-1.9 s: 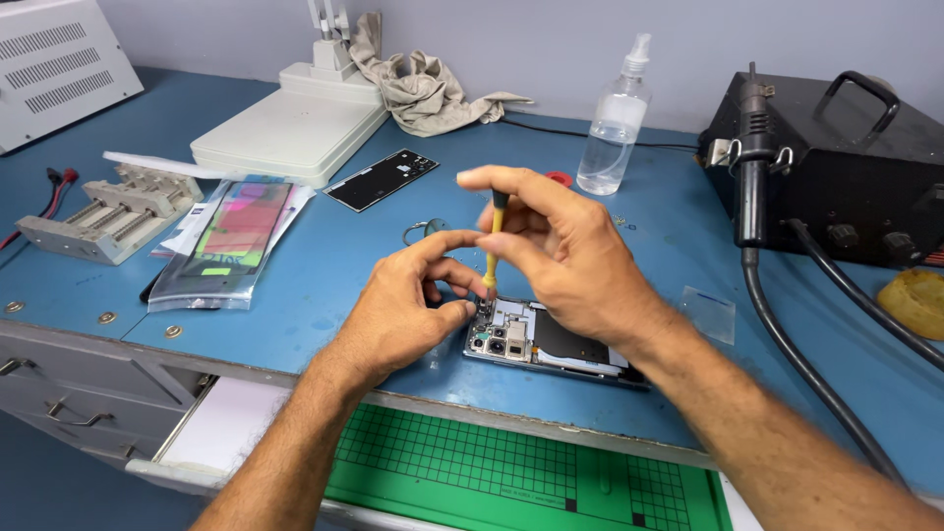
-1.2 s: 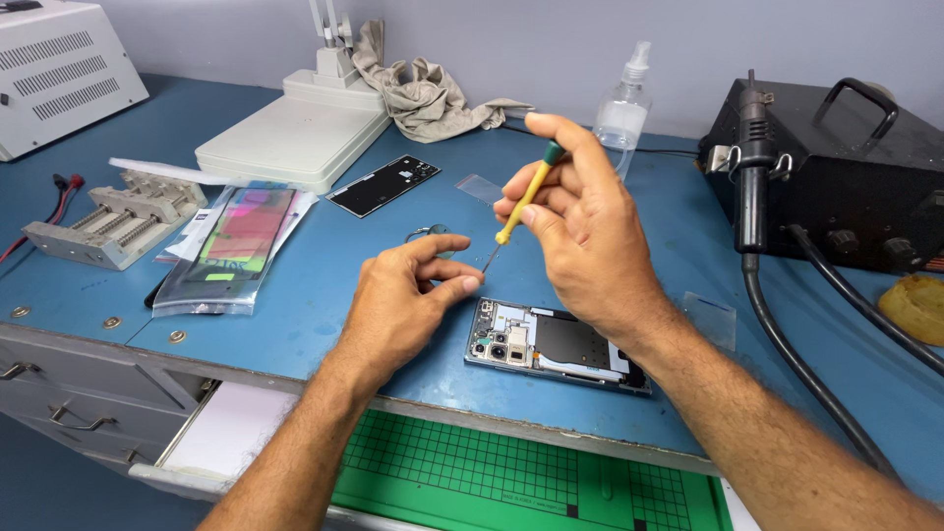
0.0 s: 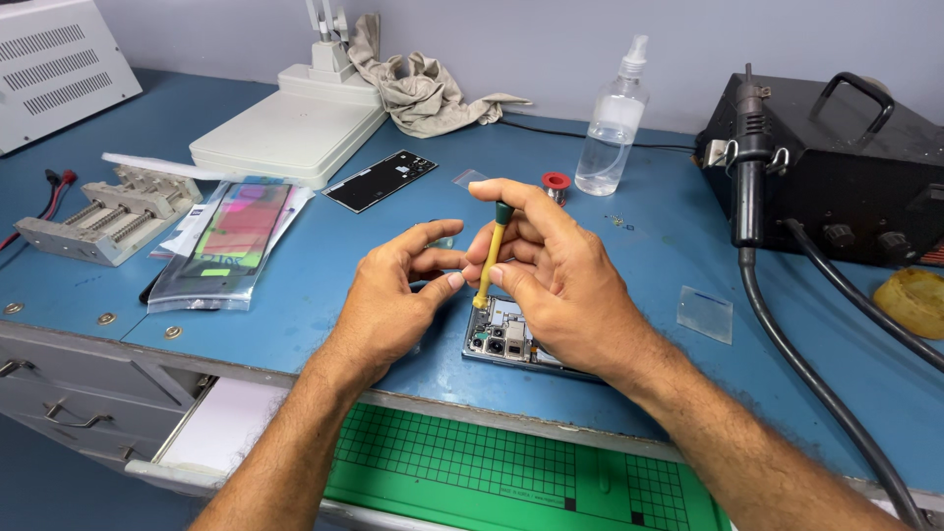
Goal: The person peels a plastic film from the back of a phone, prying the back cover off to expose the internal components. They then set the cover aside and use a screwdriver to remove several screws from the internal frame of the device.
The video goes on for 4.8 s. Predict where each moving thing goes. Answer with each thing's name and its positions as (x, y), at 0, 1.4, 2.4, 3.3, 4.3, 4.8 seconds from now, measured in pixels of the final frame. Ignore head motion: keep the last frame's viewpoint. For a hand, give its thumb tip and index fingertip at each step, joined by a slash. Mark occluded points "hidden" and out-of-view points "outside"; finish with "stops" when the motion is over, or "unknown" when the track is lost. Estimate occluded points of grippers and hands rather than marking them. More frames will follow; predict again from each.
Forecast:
yellow screwdriver with green cap: (491, 260) (475, 279) (481, 264) (492, 252) (517, 214) (509, 273)
left hand: (461, 276)/(460, 226) (461, 282)/(458, 230) (458, 285)/(457, 230) (436, 299)/(461, 232) (458, 275)/(453, 242) (440, 269)/(441, 237)
right hand: (489, 268)/(473, 193) (467, 277)/(440, 219) (471, 267)/(451, 202) (493, 254)/(477, 185) (516, 213)/(524, 154) (510, 278)/(491, 216)

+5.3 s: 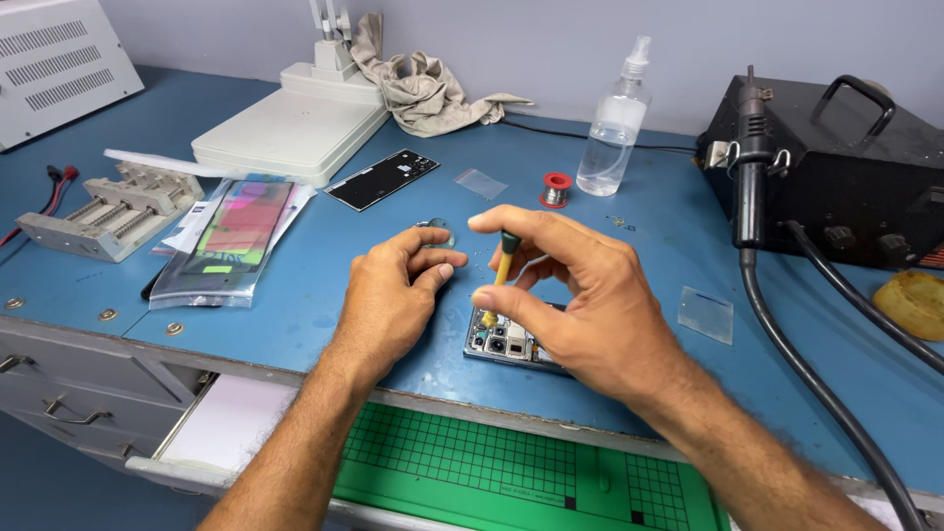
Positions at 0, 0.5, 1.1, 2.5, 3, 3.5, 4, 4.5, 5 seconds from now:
yellow screwdriver with green cap: (500, 280) (489, 283) (488, 273) (529, 201) (586, 222) (531, 248) (529, 248) (523, 260) (521, 262)
left hand: (444, 267)/(446, 235) (447, 267)/(448, 234) (444, 269)/(446, 233) (469, 263)/(463, 229) (454, 269)/(457, 235) (485, 302)/(505, 248) (484, 303)/(507, 253) (479, 296)/(500, 247) (479, 295)/(497, 245)
right hand: (487, 298)/(478, 230) (477, 287)/(454, 221) (486, 279)/(465, 208) (537, 197)/(546, 135) (595, 212)/(605, 151) (531, 246)/(523, 182) (528, 249)/(518, 184) (505, 268)/(495, 214) (506, 267)/(488, 200)

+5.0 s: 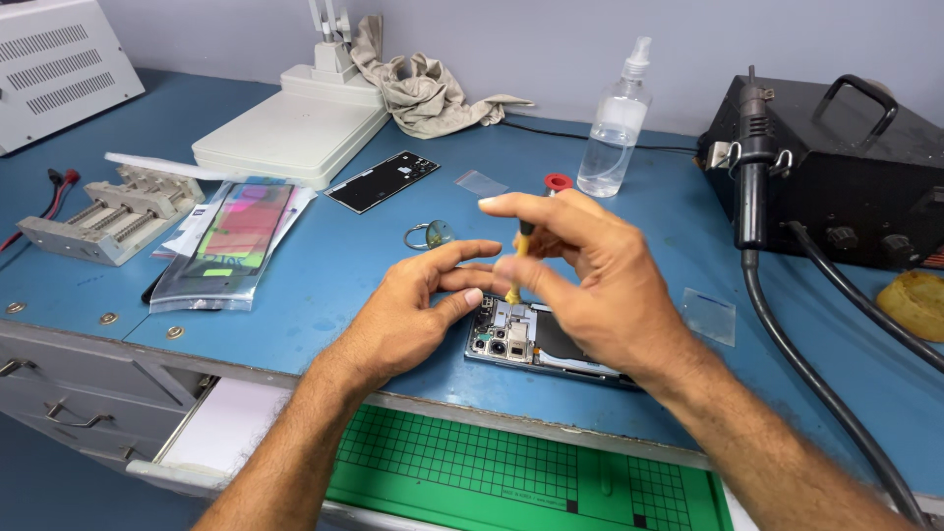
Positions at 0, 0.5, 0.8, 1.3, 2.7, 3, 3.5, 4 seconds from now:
yellow screwdriver with green cap: (519, 265) (521, 263) (523, 263) (525, 253) (532, 234) (530, 217) (661, 222) (675, 280)
left hand: (477, 298)/(496, 248) (476, 298)/(497, 249) (478, 299)/(499, 247) (478, 299)/(501, 248) (484, 306)/(493, 245) (489, 293)/(485, 244) (446, 274)/(452, 235) (490, 307)/(472, 238)
right hand: (504, 270)/(486, 204) (506, 266)/(491, 198) (514, 262)/(496, 199) (521, 256)/(500, 188) (539, 233)/(527, 158) (538, 213)/(539, 143) (651, 225)/(646, 188) (664, 285)/(666, 267)

